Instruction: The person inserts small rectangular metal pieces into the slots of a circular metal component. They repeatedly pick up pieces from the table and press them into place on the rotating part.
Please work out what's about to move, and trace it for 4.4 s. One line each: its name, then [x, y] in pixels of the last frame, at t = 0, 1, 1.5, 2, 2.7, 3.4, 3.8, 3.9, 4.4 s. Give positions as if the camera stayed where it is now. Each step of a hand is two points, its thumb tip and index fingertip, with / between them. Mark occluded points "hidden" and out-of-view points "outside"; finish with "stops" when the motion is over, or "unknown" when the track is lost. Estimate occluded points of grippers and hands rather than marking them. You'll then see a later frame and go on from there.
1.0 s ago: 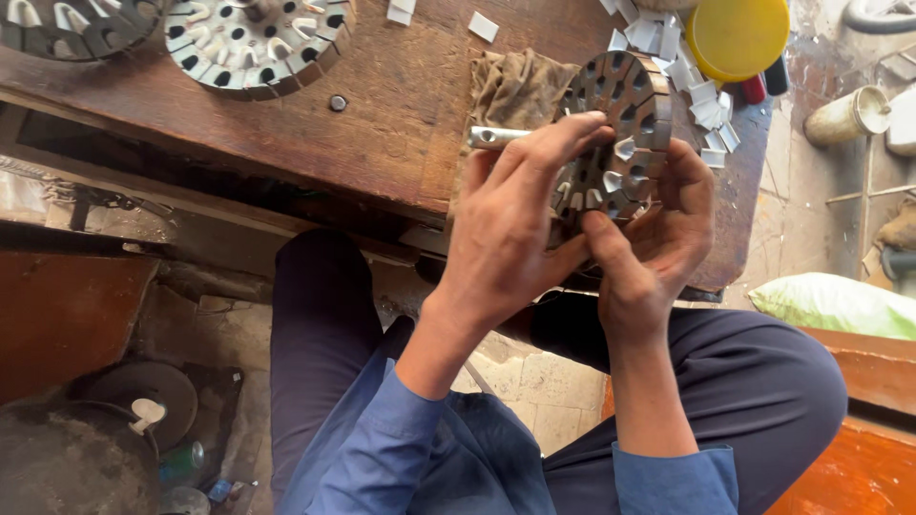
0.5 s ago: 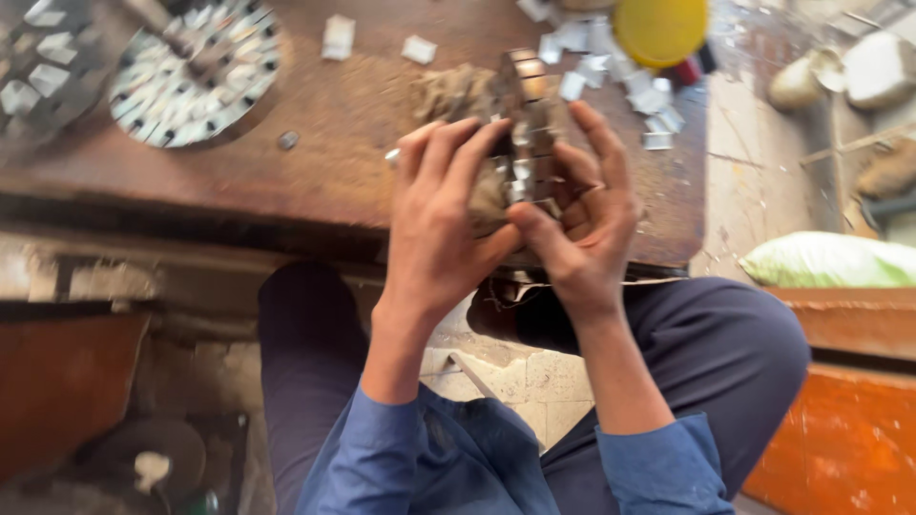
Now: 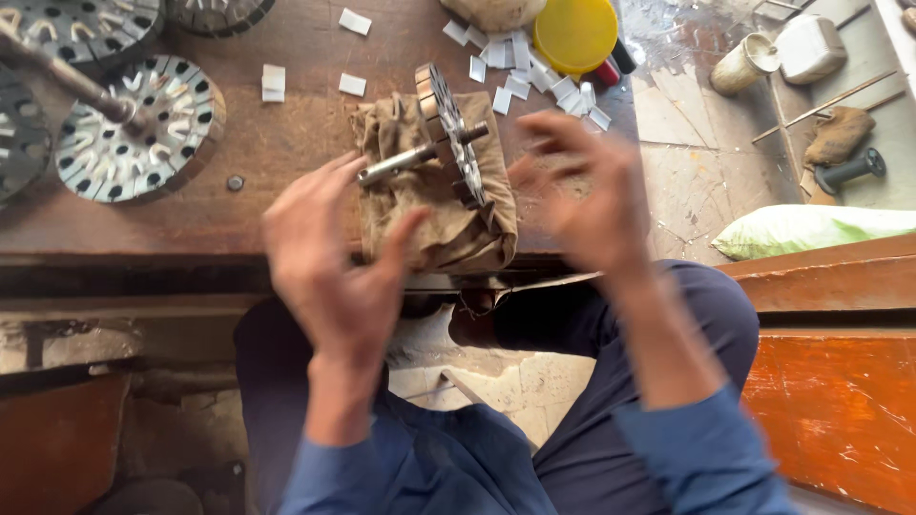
slotted metal disc with shaft: [449, 140] [449, 140] [449, 140] [449, 140] [463, 127] [471, 155] [463, 164] [464, 161] [457, 171]
small white rectangular insert: hidden [497, 243] [417, 319] [466, 327] [597, 160] [503, 156] [461, 172] [456, 175] hidden
left hand: [420, 223]/[355, 182] [382, 311]/[401, 289] [399, 327]/[401, 304] [437, 330]/[439, 323] [479, 208]/[450, 133] [483, 240]/[439, 90] [481, 248]/[429, 70] [477, 252]/[431, 71] [475, 250]/[427, 62]
right hand: [514, 164]/[518, 120] [537, 242]/[524, 264] [488, 360]/[458, 341] [515, 352]/[504, 341] [594, 172]/[604, 171] [505, 164]/[510, 151] [464, 186]/[465, 174] [466, 188]/[463, 176] [477, 193]/[461, 188]

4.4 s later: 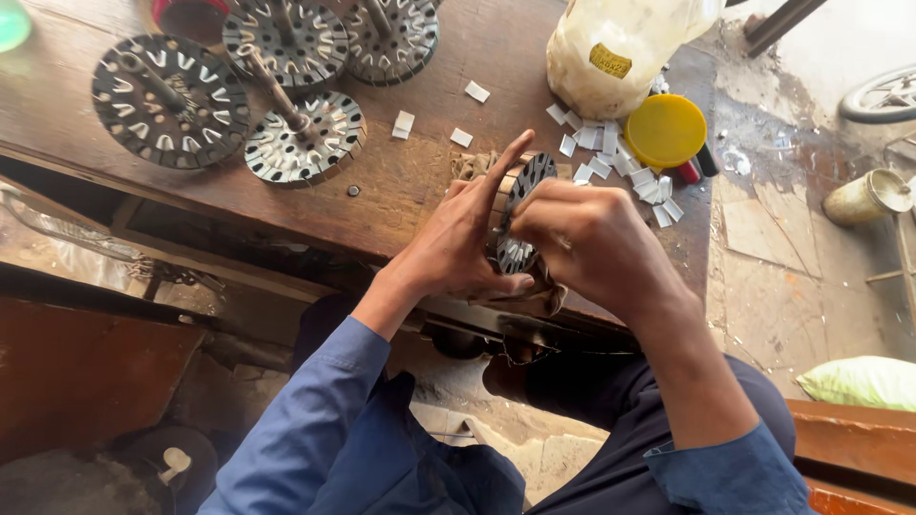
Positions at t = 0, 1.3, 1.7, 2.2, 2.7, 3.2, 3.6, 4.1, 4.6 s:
slotted metal disc with shaft: [521, 212] [530, 215] [540, 206] [509, 203] [567, 176] stops
small white rectangular insert: hidden hidden hidden [575, 173] [587, 174] [588, 178] [541, 204] [424, 168] [440, 197]
left hand: [521, 287]/[520, 129] [528, 285]/[545, 131] [528, 281]/[549, 133] [545, 289]/[489, 136] [512, 294]/[452, 144] [492, 231]/[482, 184] [528, 206]/[548, 152] [362, 161]/[366, 159] [379, 194]/[371, 153]
right hand: [534, 235]/[521, 227] [548, 253]/[570, 214] [561, 246]/[580, 216] [579, 184]/[573, 162] [589, 177]/[605, 164] [598, 190]/[614, 170] [536, 219]/[561, 183] [533, 240]/[514, 222] [536, 254]/[543, 247]

